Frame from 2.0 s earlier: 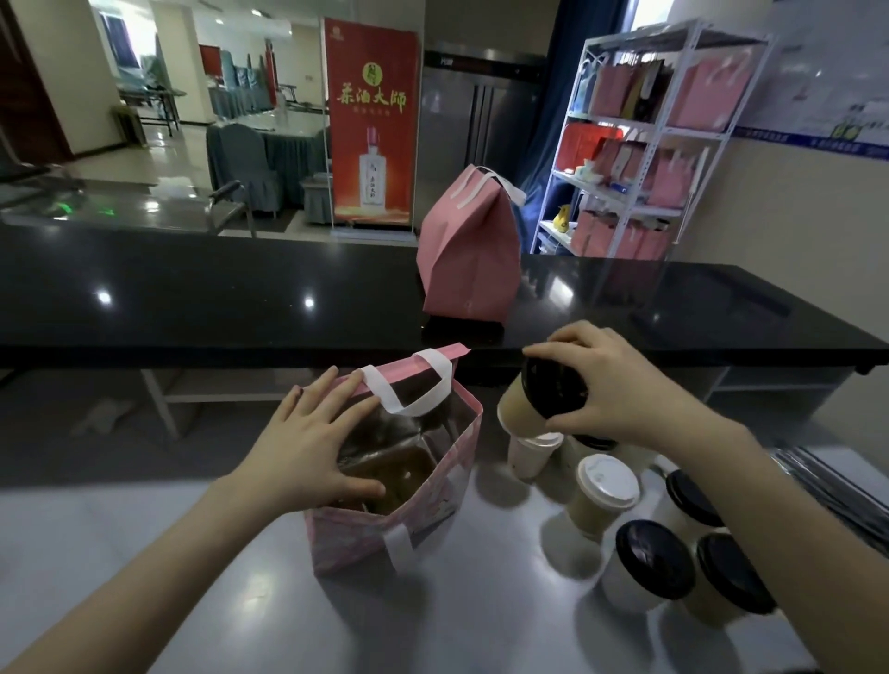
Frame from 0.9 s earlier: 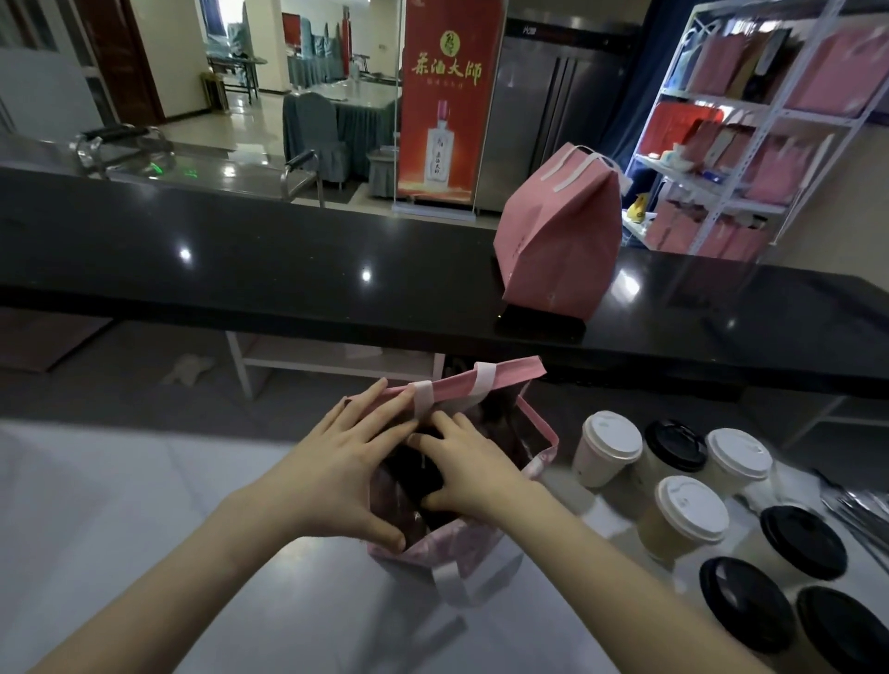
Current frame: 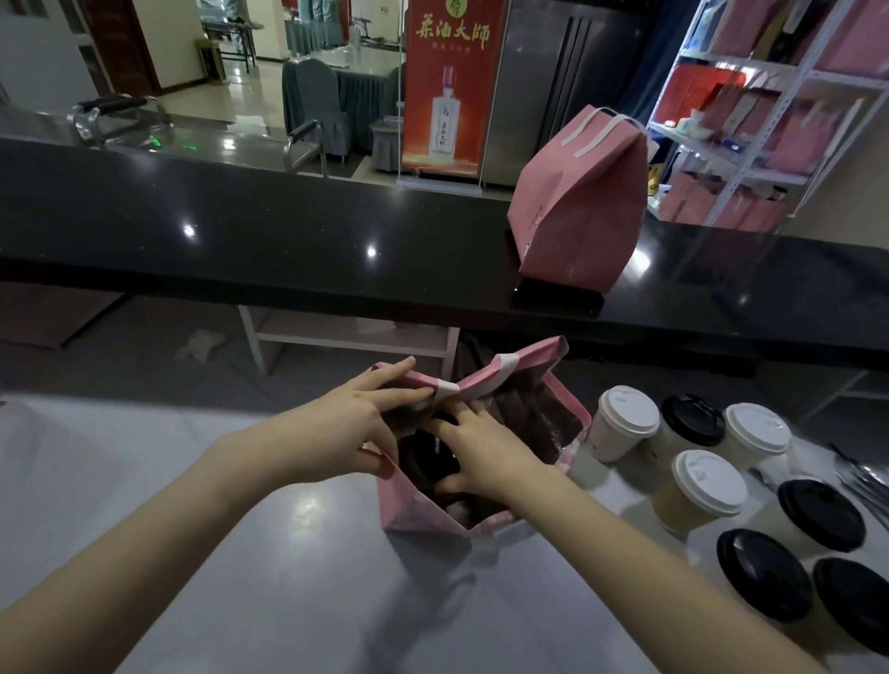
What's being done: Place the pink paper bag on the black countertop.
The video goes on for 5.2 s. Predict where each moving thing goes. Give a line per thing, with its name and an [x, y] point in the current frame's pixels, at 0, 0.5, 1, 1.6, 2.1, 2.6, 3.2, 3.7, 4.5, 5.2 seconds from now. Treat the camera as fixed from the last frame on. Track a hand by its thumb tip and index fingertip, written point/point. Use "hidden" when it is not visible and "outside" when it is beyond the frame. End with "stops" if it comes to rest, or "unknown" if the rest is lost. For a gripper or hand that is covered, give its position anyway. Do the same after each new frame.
pink patterned bag with white handles: [475, 452] [469, 453] [461, 446] [468, 432] [477, 443] [467, 451] [474, 444] [473, 446] [485, 455] [496, 455]
brown paper cup with black lid: [431, 459] [415, 461] [422, 450] hidden hidden [489, 435] [489, 435] hidden hidden hidden
white paper cup with white lid: [621, 424] [621, 424] [621, 424] [621, 424] [626, 417] [611, 426] [626, 339] [541, 437] [524, 455] [512, 441]
left hand: [397, 474]/[405, 474] [401, 469]/[437, 398] [407, 449]/[429, 376] [505, 406]/[501, 351] [540, 421]/[547, 335] [542, 444]/[548, 356] [545, 464]/[536, 357] [506, 511]/[524, 376] [501, 511]/[504, 370] [493, 487]/[493, 360]
right hand: [437, 479]/[414, 413] [433, 480]/[409, 419] [427, 467]/[406, 411] [561, 459]/[555, 440] [636, 400]/[636, 373] [609, 429]/[601, 385] [648, 368]/[631, 286] [557, 455]/[518, 398] [530, 454]/[509, 413] [514, 454]/[501, 397]

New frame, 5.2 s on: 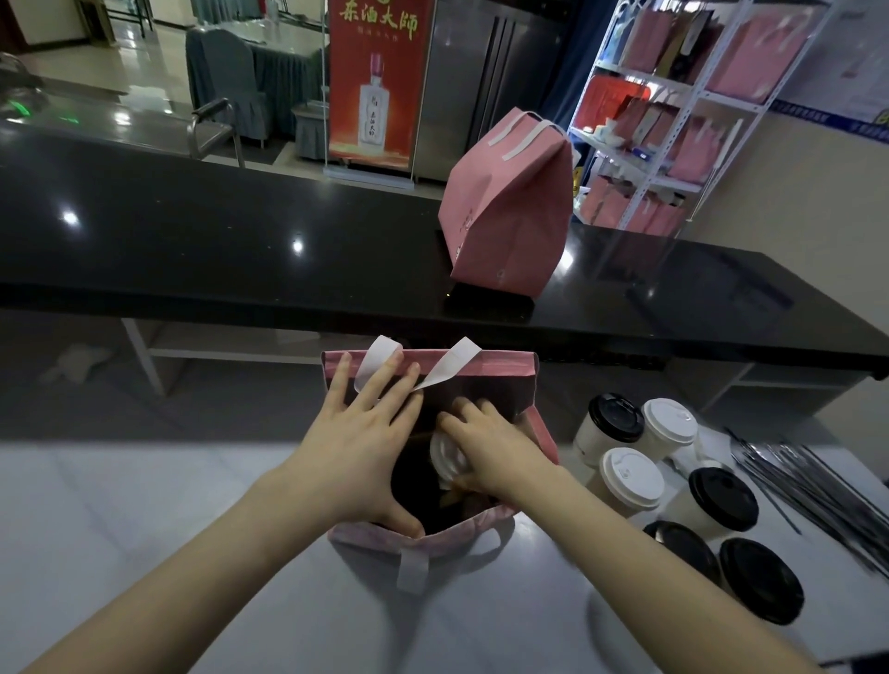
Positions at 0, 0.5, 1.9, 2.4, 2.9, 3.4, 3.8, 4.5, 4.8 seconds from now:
pink patterned bag with white handles: [433, 461] [434, 461] [437, 455] [379, 430] stops
white paper cup with white lid: [449, 456] [437, 449] [449, 427] stops
small bunch of white napkins: hidden hidden hidden hidden [724, 440] [708, 439] [703, 454] [728, 427] [771, 396]
left hand: [429, 516]/[426, 377] [432, 489]/[427, 366] [439, 426]/[454, 386] [700, 425]/[704, 418] [722, 424]/[720, 416] [687, 427]/[689, 410] [685, 421]/[687, 413] [719, 427]/[727, 419] [757, 392]/[767, 384]
right hand: [450, 471]/[436, 412] [447, 459]/[425, 402] [538, 381]/[536, 377] [735, 419]/[725, 419] [746, 446]/[737, 424] [733, 424]/[729, 423] [719, 439]/[719, 434] [720, 434]/[726, 420] [770, 404]/[771, 397]

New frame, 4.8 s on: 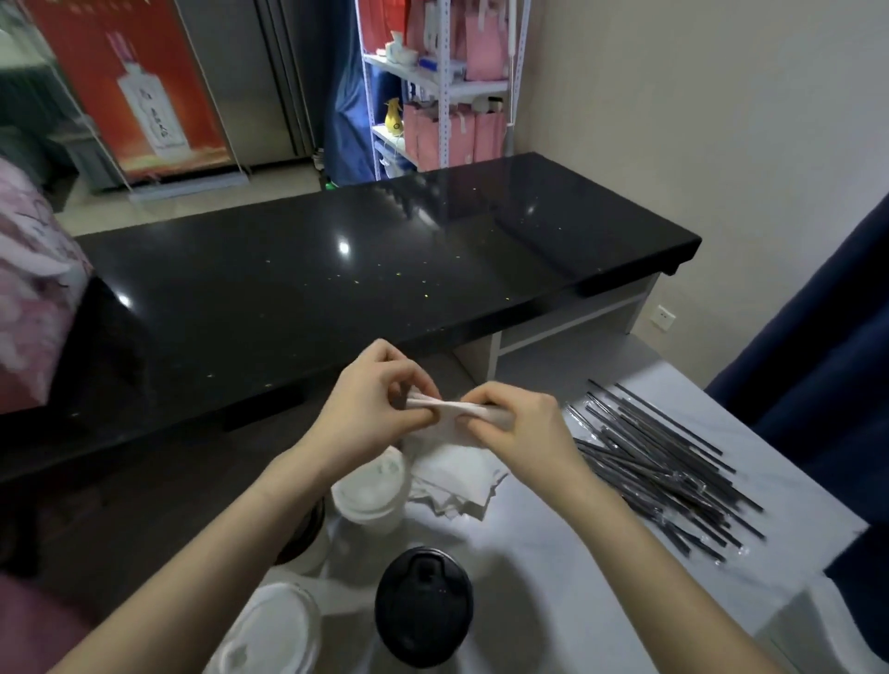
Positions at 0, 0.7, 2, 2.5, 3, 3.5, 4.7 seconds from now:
small bunch of white napkins: [456, 414] outside outside stops
small bunch of wrapped black straws: hidden hidden hidden [609, 462] [601, 465] [588, 437] outside
left hand: [435, 416]/[437, 404] outside [221, 550]/[235, 536] [559, 488]/[568, 466] [560, 462]/[564, 456] [557, 436]/[564, 423] outside
right hand: [464, 422]/[459, 414] outside [378, 552]/[372, 543] [604, 512]/[617, 477] [623, 487]/[614, 480] [618, 450]/[612, 441] outside

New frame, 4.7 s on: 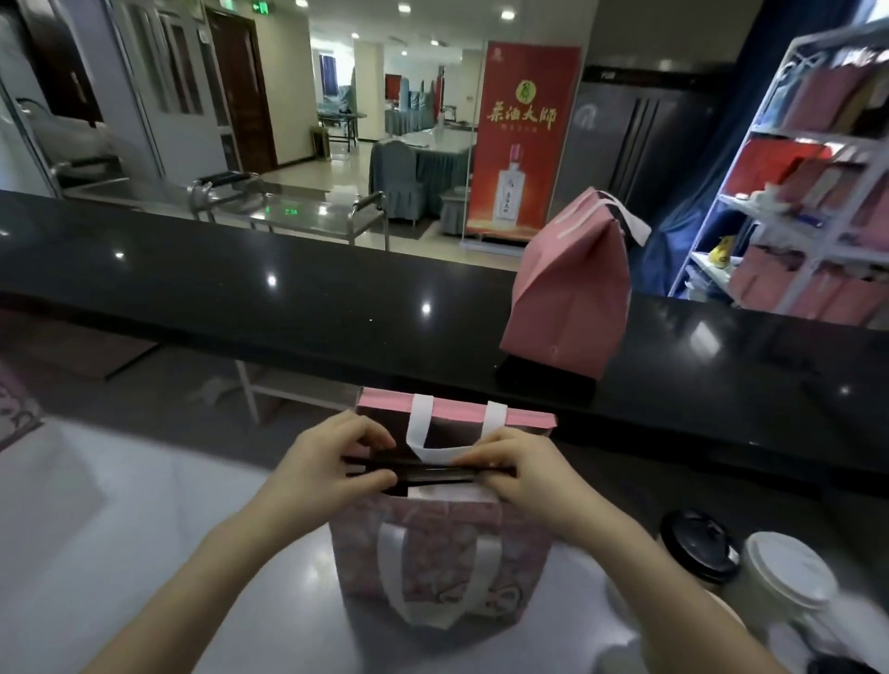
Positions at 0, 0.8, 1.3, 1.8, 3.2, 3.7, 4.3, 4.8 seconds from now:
pink patterned bag with white handles: [444, 514] [448, 498] [452, 498] [451, 513] [456, 533] [453, 534] [441, 535] [436, 570]
left hand: [394, 477]/[394, 447] [400, 434]/[400, 364] [398, 424]/[397, 398] [372, 441]/[378, 429] [441, 450]/[443, 450] [445, 459]/[443, 449] [366, 468]/[367, 459] [371, 632]/[375, 530]
right hand: [476, 473]/[449, 458] [485, 486]/[480, 406] [509, 459]/[497, 430] [519, 467]/[518, 456] [486, 454]/[470, 453] [464, 460]/[459, 446] [534, 450]/[518, 442] [536, 568]/[567, 540]

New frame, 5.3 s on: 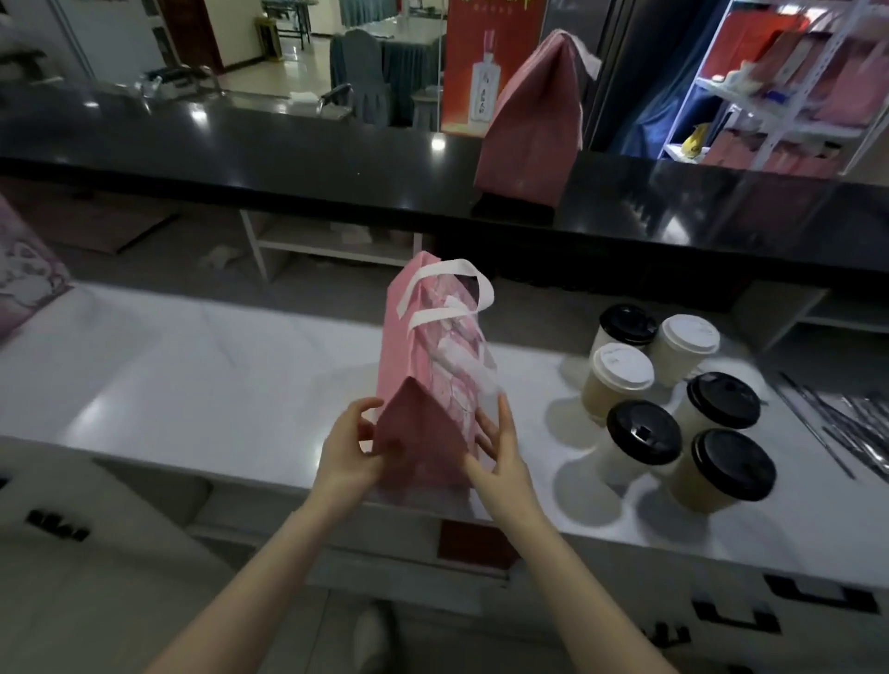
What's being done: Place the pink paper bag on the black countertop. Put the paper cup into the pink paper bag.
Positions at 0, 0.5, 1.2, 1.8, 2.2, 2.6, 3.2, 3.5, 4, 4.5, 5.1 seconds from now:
pink patterned bag with white handles: [431, 382] [421, 379] [374, 144] [418, 133] [432, 129] [432, 118] stops
pink patterned bag with white handles: [25, 271] [25, 271] [25, 271] [25, 271] [25, 271] [25, 271] [25, 271] outside outside [133, 294] [425, 327]
left hand: [408, 452]/[386, 405] [384, 476]/[379, 396] [317, 227]/[309, 137] [367, 176]/[361, 108] [384, 167]/[384, 110] [345, 180]/[339, 136] outside outside outside [6, 234]/outside [360, 289]/[363, 280]
right hand: [455, 448]/[495, 391] [463, 469]/[463, 394] [425, 244]/[398, 136] [432, 189]/[424, 118] [448, 180]/[446, 121] [404, 193]/[403, 140] [84, 239]/[54, 223] outside outside [85, 212]/[74, 217] [437, 288]/[419, 283]

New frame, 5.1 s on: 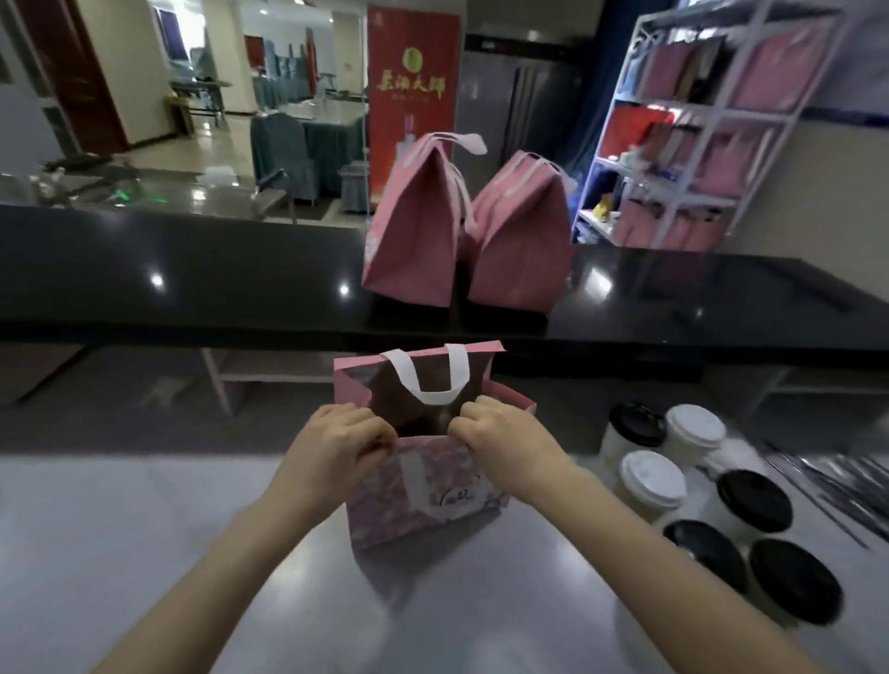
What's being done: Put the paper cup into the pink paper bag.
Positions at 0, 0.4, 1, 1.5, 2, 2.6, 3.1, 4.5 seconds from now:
pink patterned bag with white handles: [428, 452] [474, 446] [481, 459] [486, 460] [499, 472] [501, 475] [489, 459] [491, 468]
brown paper cup with white lid: [647, 491] [647, 491] [647, 491] [635, 486] [594, 426] [509, 482] [458, 451] hidden
left hand: [386, 458]/[390, 449] [448, 438]/[453, 424] [459, 435]/[468, 373] [500, 485]/[490, 387] [521, 526]/[493, 397] [486, 549]/[488, 406] [472, 514]/[462, 382] [540, 443]/[519, 382]
right hand: [472, 441]/[450, 437] [517, 423]/[508, 417] [630, 423]/[634, 445] [624, 490]/[617, 449] [585, 449]/[554, 374] [505, 510]/[478, 445] [454, 476]/[440, 414] [584, 483]/[581, 480]

